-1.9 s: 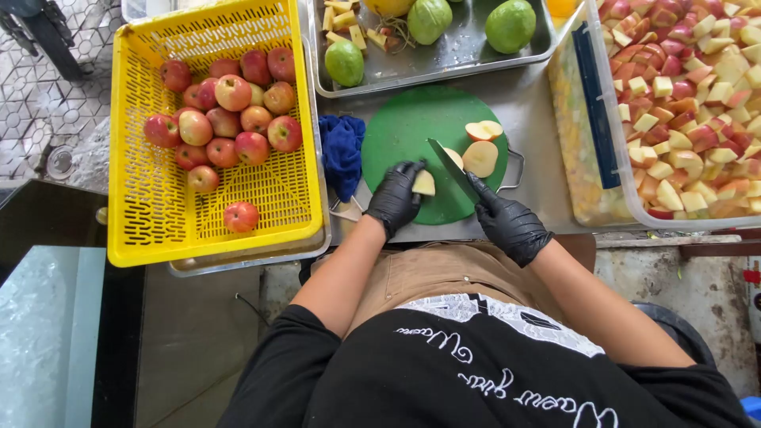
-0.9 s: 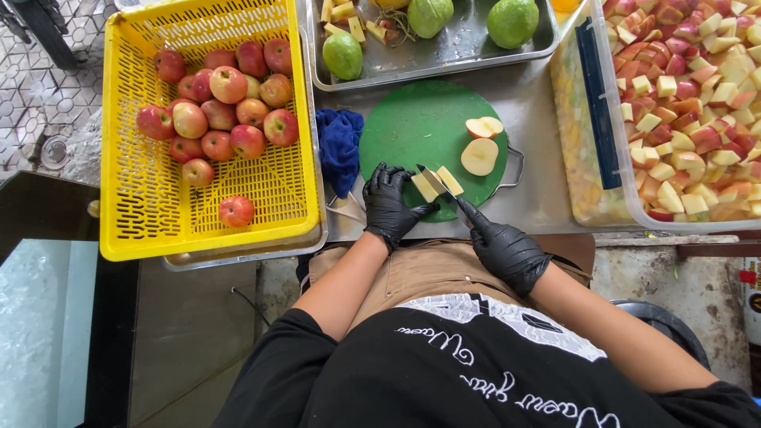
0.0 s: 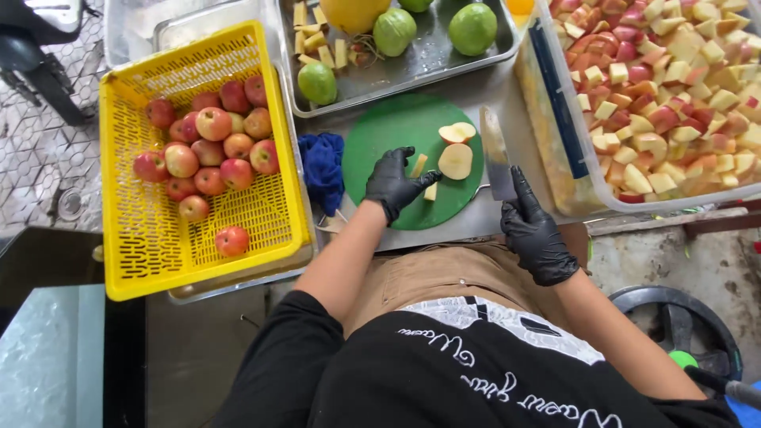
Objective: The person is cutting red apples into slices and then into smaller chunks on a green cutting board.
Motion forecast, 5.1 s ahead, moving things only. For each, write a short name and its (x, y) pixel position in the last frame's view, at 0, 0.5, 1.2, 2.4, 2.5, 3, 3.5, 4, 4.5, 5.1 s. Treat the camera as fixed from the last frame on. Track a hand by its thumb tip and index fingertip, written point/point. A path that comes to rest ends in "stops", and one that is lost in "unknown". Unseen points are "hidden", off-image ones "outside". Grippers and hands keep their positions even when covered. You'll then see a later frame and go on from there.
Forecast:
kitchen knife with black handle: (499, 172) (488, 185) (481, 188) (430, 194) (429, 189) (427, 198) (463, 182) (616, 211) outside outside
pale apple wedge: (420, 168) (403, 171) (402, 174) (410, 186) (411, 187) (405, 181) (404, 178) (528, 100) hidden hidden
left hand: (437, 176)/(409, 150) (390, 190)/(400, 169) (410, 191)/(404, 175) (410, 202)/(395, 185) (409, 206)/(392, 184) (403, 198)/(386, 187) (416, 180)/(411, 170) (548, 101)/(553, 87) outside (417, 145)/(420, 110)
right hand: (505, 210)/(516, 169) (497, 227)/(503, 187) (494, 233)/(500, 190) (461, 228)/(440, 191) (462, 230)/(444, 191) (458, 235)/(440, 198) (482, 232)/(479, 191) (599, 273)/(644, 237) (697, 334)/outside (716, 284)/outside

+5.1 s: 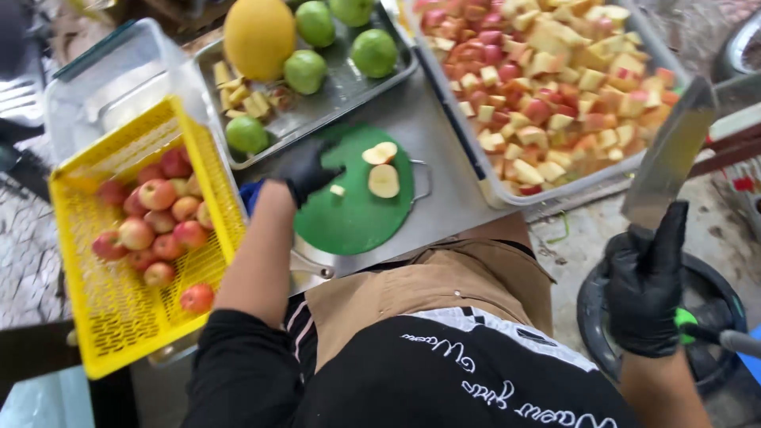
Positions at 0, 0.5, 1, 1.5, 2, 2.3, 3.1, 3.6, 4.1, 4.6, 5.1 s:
kitchen knife with black handle: (664, 172) (694, 122) (722, 144) outside outside (758, 207) (441, 188) (377, 219) (362, 209) (358, 212) (379, 197)
round red-skinned apple half: (383, 181) (383, 181) (383, 181) (383, 181) (383, 181) (381, 179) (377, 175) (336, 210) (347, 204) stops
left hand: (343, 170)/(340, 137) (346, 198)/(348, 183) (341, 181)/(341, 161) (649, 127)/(680, 107) (649, 128)/(667, 110) (634, 113)/(633, 112) (394, 184)/(353, 154) (324, 231)/(319, 198) (351, 221)/(338, 208) (347, 226)/(336, 219) (339, 210)/(349, 177)
right hand: (620, 247)/(675, 210) (697, 184)/(694, 140) (735, 213)/(731, 161) (745, 251)/outside (736, 287)/outside (734, 279)/(760, 233) (478, 254)/(468, 207) (407, 249)/(385, 212) (391, 233)/(362, 205) (392, 239)/(363, 210) (403, 229)/(387, 194)

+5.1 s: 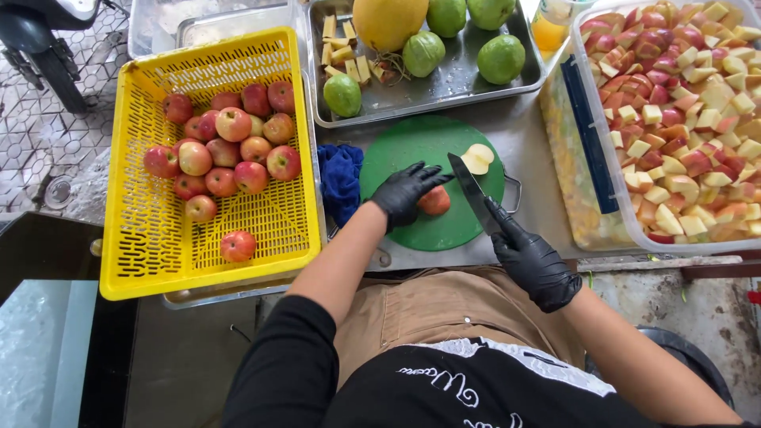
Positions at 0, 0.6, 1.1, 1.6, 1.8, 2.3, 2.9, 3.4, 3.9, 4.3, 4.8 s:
kitchen knife with black handle: (478, 201) (479, 197) (469, 201) (462, 204) (458, 205) (451, 200) (445, 207) (476, 220) (455, 211) (705, 205) outside
round red-skinned apple half: (434, 200) (435, 196) (439, 193) (435, 195) (438, 196) (435, 193) (437, 194) (435, 191) (455, 178) outside hidden
left hand: (416, 202)/(442, 172) (423, 216)/(447, 185) (423, 204)/(430, 179) (433, 210)/(423, 187) (435, 210)/(425, 188) (433, 211)/(420, 194) (427, 213)/(411, 201) (453, 202)/(436, 161) (455, 176)/(457, 162) outside outside
right hand: (493, 240)/(488, 201) (493, 235)/(487, 199) (484, 238)/(471, 199) (484, 242)/(471, 203) (478, 241)/(463, 204) (477, 238)/(460, 202) (471, 241)/(453, 204) (494, 242)/(487, 210) (466, 232)/(462, 200) (703, 239)/(724, 193) outside

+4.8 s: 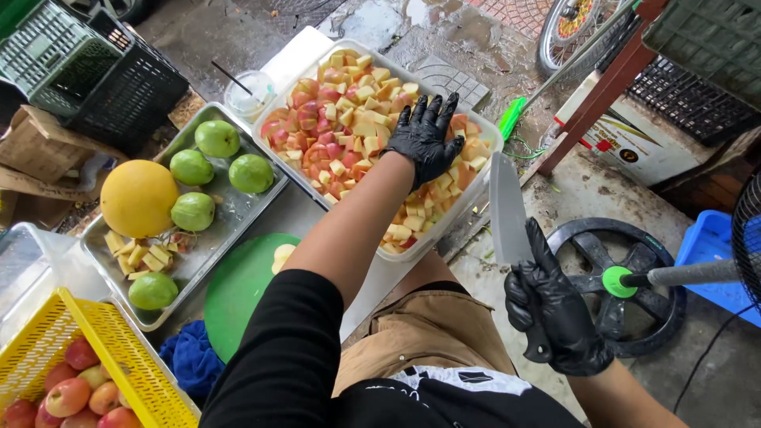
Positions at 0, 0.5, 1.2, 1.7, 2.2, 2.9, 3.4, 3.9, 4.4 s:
kitchen knife with black handle: (512, 232) (489, 249) (312, 341) (299, 342) (409, 231) (448, 250) (424, 249) (282, 323) (267, 321)
notched red-skinned apple slice: (283, 257) (283, 257) (234, 324) (235, 334) (258, 325) (260, 327) (261, 327) (265, 321) (267, 321)
left hand: (461, 141)/(452, 97) (258, 152)/(261, 133) (240, 332)/(223, 323) (248, 347)/(210, 333) (264, 331)/(245, 311) (266, 337)/(246, 315) (268, 337)/(245, 320) (270, 337)/(243, 328) (269, 339)/(247, 332)
right hand: (526, 270)/(529, 225) (509, 293)/(504, 241) (335, 347)/(317, 323) (324, 342)/(309, 323) (440, 285)/(421, 242) (480, 300)/(456, 265) (450, 309)/(434, 265) (312, 336)/(290, 314) (306, 335)/(275, 317)

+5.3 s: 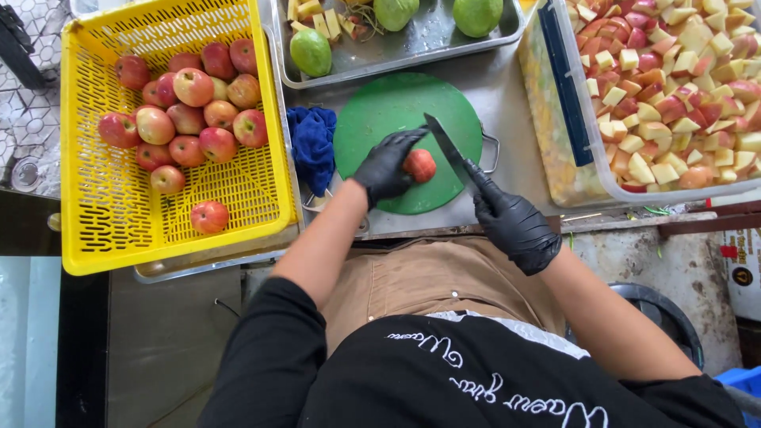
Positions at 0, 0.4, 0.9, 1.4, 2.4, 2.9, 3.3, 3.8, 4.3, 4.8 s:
kitchen knife with black handle: (454, 157) (461, 166) (439, 162) (431, 166) (421, 161) (462, 150) (436, 180) (519, 86) outside outside
notched red-skinned apple slice: (419, 165) (419, 157) (420, 161) (416, 162) (415, 155) (421, 152) (423, 143) (520, 50) hidden hidden
left hand: (419, 172)/(416, 125) (422, 177)/(415, 150) (417, 178)/(407, 155) (412, 177)/(399, 159) (410, 172)/(394, 172) (423, 158)/(410, 128) (443, 142)/(428, 115) (542, 48)/(553, 23) (695, 29)/outside outside
right hand: (477, 204)/(469, 163) (483, 209)/(475, 170) (463, 197)/(445, 160) (460, 201)/(440, 162) (444, 195)/(430, 159) (479, 189)/(470, 156) (444, 186)/(441, 163) (511, 128)/(515, 96) (759, 186)/outside outside

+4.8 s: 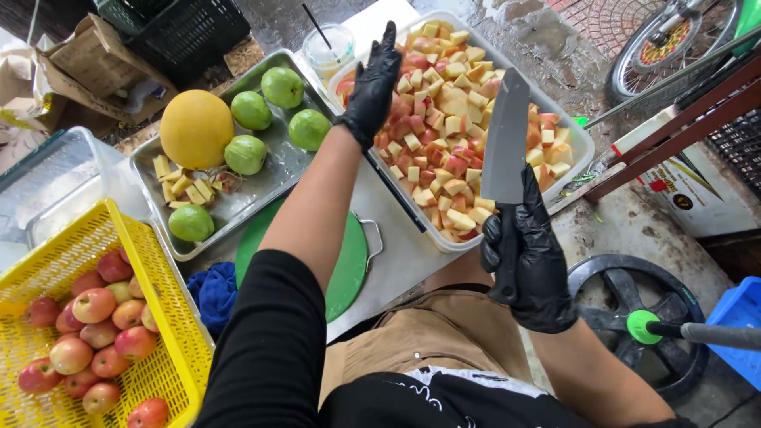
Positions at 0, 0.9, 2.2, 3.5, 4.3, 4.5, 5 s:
kitchen knife with black handle: (505, 166) (394, 285) (351, 297) (367, 278) (325, 293) (326, 292) (305, 273)
whole red apple: (147, 415) (147, 415) (173, 404) (293, 312) (301, 276) (305, 276) (299, 274)
left hand: (400, 66)/(394, 32) (317, 316)/(302, 282) (152, 380)/(157, 375) (305, 334)/(285, 300) (308, 293)/(276, 272) (310, 292)/(288, 277) (308, 290)/(287, 275)
right hand: (524, 212)/(523, 170) (435, 303)/(416, 298) (381, 299)/(373, 309) (389, 319)/(380, 290) (360, 319)/(332, 290) (361, 318)/(331, 289) (343, 300)/(317, 274)

